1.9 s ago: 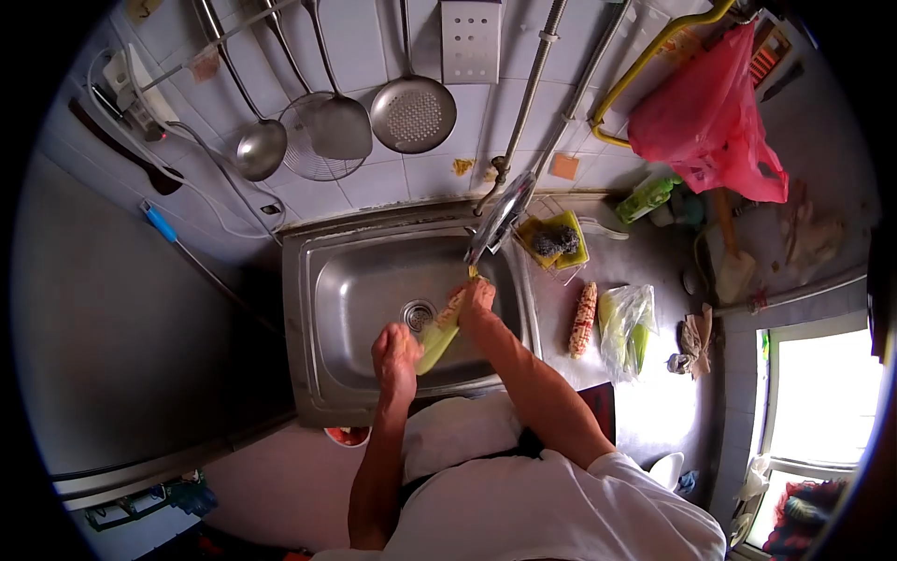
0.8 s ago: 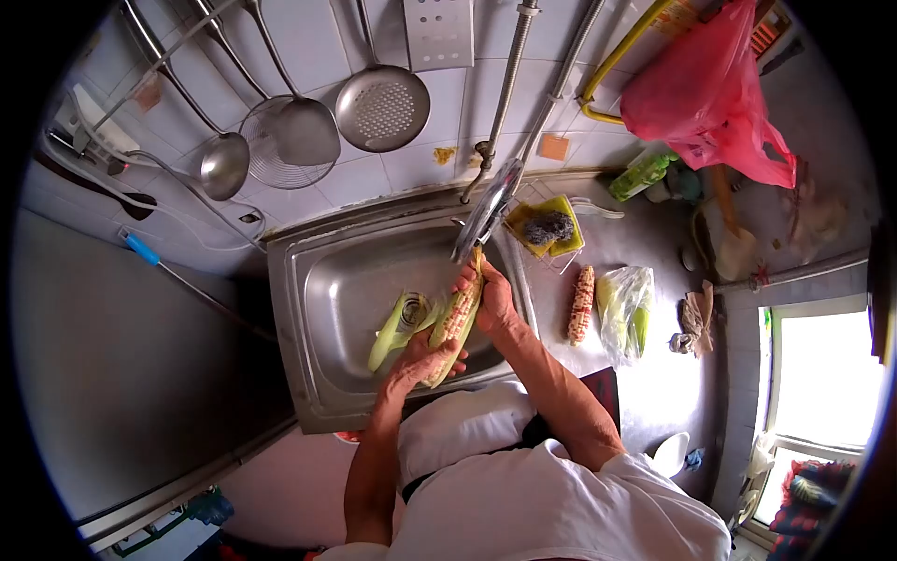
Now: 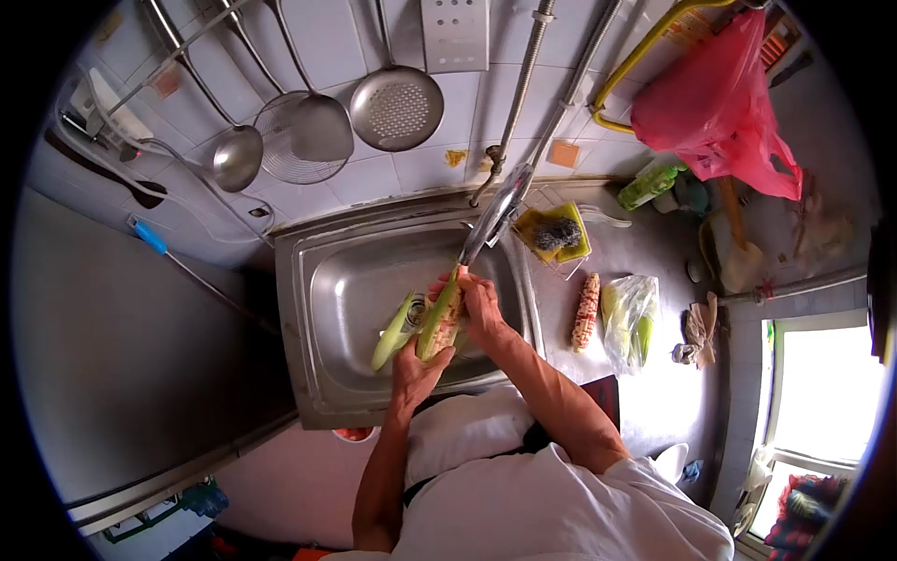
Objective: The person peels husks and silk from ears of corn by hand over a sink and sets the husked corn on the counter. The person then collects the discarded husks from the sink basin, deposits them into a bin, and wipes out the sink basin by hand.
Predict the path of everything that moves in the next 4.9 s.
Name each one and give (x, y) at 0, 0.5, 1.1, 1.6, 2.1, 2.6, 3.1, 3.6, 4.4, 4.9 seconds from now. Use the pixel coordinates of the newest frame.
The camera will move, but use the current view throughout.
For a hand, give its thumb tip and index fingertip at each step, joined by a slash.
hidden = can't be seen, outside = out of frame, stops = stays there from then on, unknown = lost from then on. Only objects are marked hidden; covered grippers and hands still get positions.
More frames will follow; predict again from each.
pale speckled ear of corn: (443, 317) (467, 334) (383, 321) (369, 333) (365, 293) (380, 311) (359, 321) (393, 320) (412, 309) (443, 284)
green corn husks: (394, 331) (394, 331) (419, 321) (405, 352) (430, 342) (473, 368) (455, 347) (455, 340) stops
left hand: (453, 352)/(435, 338) (469, 362)/(451, 348) (393, 318)/(391, 312) (332, 309)/(352, 316) (338, 257)/(356, 270) (343, 279)/(373, 290) (322, 274)/(345, 288) (338, 280)/(363, 275) (381, 293)/(387, 302) (392, 349)/(385, 338)
right hand: (461, 269)/(443, 279) (425, 327)/(418, 326) (431, 283)/(427, 294) (411, 380)/(407, 373) (457, 375)/(448, 329) (424, 342)/(422, 359) (426, 385)/(435, 367) (413, 350)/(417, 352) (438, 329)/(429, 347) (461, 302)/(445, 321)

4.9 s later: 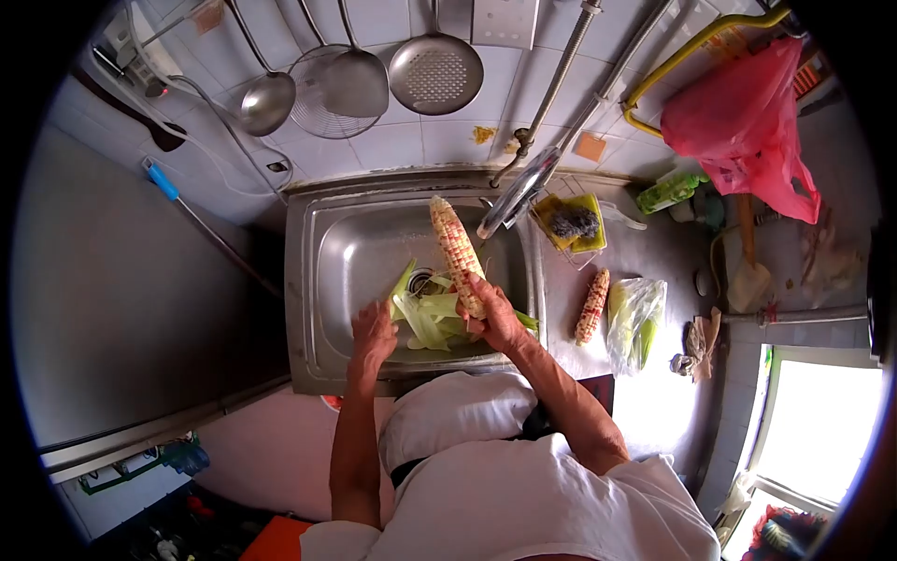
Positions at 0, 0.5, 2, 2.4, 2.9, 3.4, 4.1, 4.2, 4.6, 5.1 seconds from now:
pale speckled ear of corn: (458, 255) (441, 286) (416, 309) (413, 309) (420, 306) (389, 298) (400, 299) (398, 298) (346, 293) (367, 294)
left hand: (396, 319)/(389, 307) (408, 259)/(441, 257) (383, 292)/(425, 309) (379, 286)/(418, 306) (384, 287)/(416, 292) (366, 276)/(390, 276) (375, 282)/(398, 271) (370, 283)/(393, 271) (310, 285)/(336, 267) (327, 281)/(361, 268)
right hand: (474, 274)/(455, 293) (433, 295)/(435, 275) (444, 276)/(448, 287) (435, 254)/(435, 261) (418, 301)/(424, 304) (461, 314)/(468, 312) (414, 296)/(417, 301) (416, 302)/(416, 300) (457, 313)/(466, 298) (413, 318)/(421, 322)

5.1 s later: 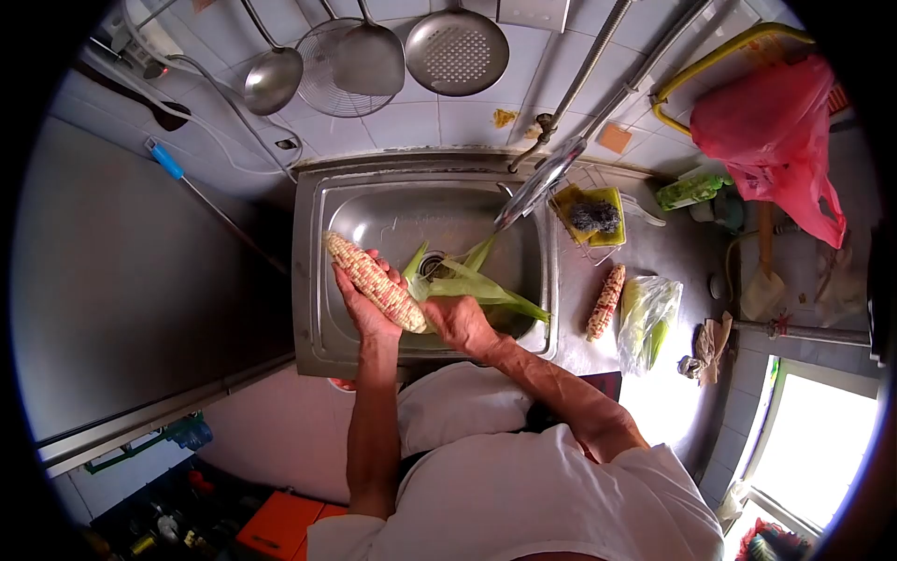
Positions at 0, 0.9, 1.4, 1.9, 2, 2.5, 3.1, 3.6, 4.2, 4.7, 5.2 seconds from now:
pale speckled ear of corn: (376, 282) (417, 291) (446, 282) (441, 292) (445, 293) (460, 288) (464, 281) (453, 275) (574, 300) (589, 310) (586, 308)
green corn husks: (462, 288) (462, 288) (462, 288) (462, 288) (462, 288) (462, 288) (462, 288) (462, 288) (462, 288) (471, 244) (467, 244)
left hand: (334, 266)/(370, 254) (362, 225)/(373, 256) (407, 259)/(409, 252) (355, 244)/(362, 251) (355, 243)/(360, 249) (360, 261)/(368, 275) (429, 248)/(436, 283) (442, 273)/(447, 284) (419, 298)/(399, 274) (468, 332)/(483, 275) (458, 298)/(460, 288)
right hand: (423, 308)/(431, 312) (431, 331)/(437, 308) (465, 310)/(478, 280) (482, 320)/(484, 285) (484, 318)/(486, 285) (490, 314)/(494, 282) (474, 305)/(491, 278) (484, 280)/(461, 314) (571, 325)/(580, 331) (584, 334)/(592, 344) (581, 331)/(584, 334)

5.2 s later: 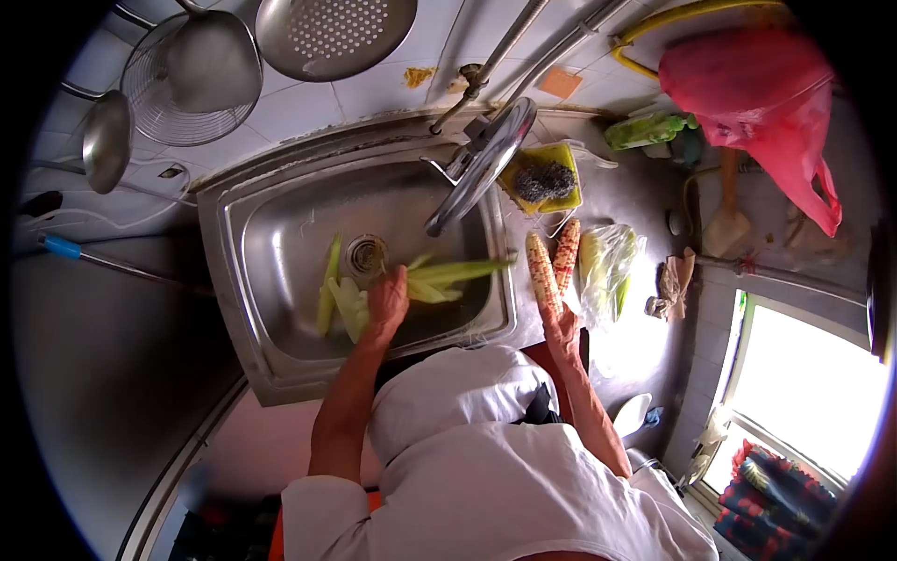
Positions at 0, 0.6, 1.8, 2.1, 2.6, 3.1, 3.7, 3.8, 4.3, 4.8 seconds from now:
pale speckled ear of corn: (544, 278) (549, 279) (564, 297) (558, 295) (550, 284) (533, 292) (515, 281) (514, 281) (514, 284) (526, 278)
green corn husks: (397, 289) (367, 286) (445, 244) (393, 228) (440, 285) (394, 289) (261, 418) (259, 450) (251, 452) (269, 384)
left hand: (399, 284)/(399, 273) (356, 300)/(342, 289) (401, 250)/(394, 238) (375, 234)/(365, 218) (407, 277)/(406, 270) (353, 260)/(342, 240) (241, 392)/(235, 385) (241, 426)/(233, 421) (259, 440)/(254, 437) (289, 377)/(286, 379)
right hand: (543, 307)/(545, 304) (550, 306)/(549, 317) (566, 328)/(557, 338) (556, 326)/(553, 336) (550, 315)/(548, 325) (538, 321)/(536, 328) (522, 309)/(519, 305) (521, 309)/(519, 304) (500, 306)/(532, 303) (514, 307)/(534, 297)

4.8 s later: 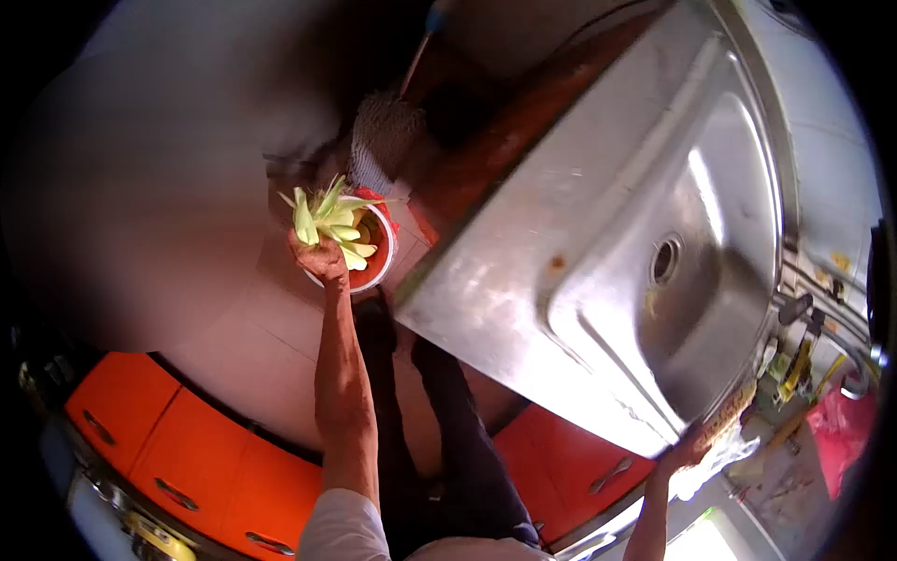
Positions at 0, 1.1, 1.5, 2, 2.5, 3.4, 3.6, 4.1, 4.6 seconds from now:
pale speckled ear of corn: (726, 414) (726, 417) (716, 422) (720, 413) (724, 419) (784, 410) (785, 403) (742, 353) (741, 387)
left hand: (315, 231)/(300, 228) (370, 251)/(365, 234) (370, 259)/(369, 249) (297, 346)/(296, 338) (666, 424)/(682, 385) (799, 397)/(779, 380) (808, 385)/(788, 377) (774, 331)/(739, 321) (773, 366)/(742, 353)
right hand: (701, 428)/(703, 427) (704, 432)/(704, 436) (694, 435)/(697, 441) (703, 429)/(704, 437) (716, 445)/(696, 439) (797, 422)/(775, 411) (768, 389)/(763, 378) (680, 472)/(682, 458) (783, 443)/(779, 414)

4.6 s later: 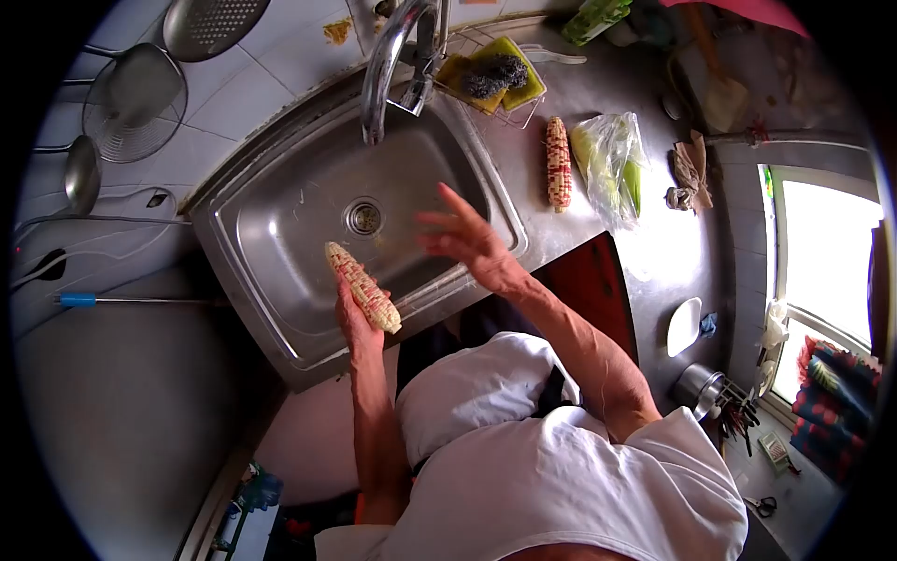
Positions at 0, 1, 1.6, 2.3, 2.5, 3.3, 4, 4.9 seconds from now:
pale speckled ear of corn: (363, 286) (399, 278) (422, 231) (404, 213) (409, 209) (387, 245) (538, 148) (548, 151)
clear plastic bag: (610, 168) (610, 168) (610, 168) (610, 168) (610, 168) (610, 168) (610, 168) (627, 157)
left hand: (335, 279)/(354, 266) (256, 234)/(262, 243) (395, 211)/(390, 209) (391, 203)/(401, 239) (289, 209)/(315, 209) (328, 203)/(342, 212) (358, 246)/(361, 245) (366, 269)/(362, 271)
right hand: (456, 226)/(442, 204) (428, 309)/(442, 279) (449, 250)/(455, 218) (425, 254)/(436, 217) (428, 247)/(429, 223) (406, 267)/(412, 265) (538, 189)/(554, 167) (625, 185)/(634, 177)

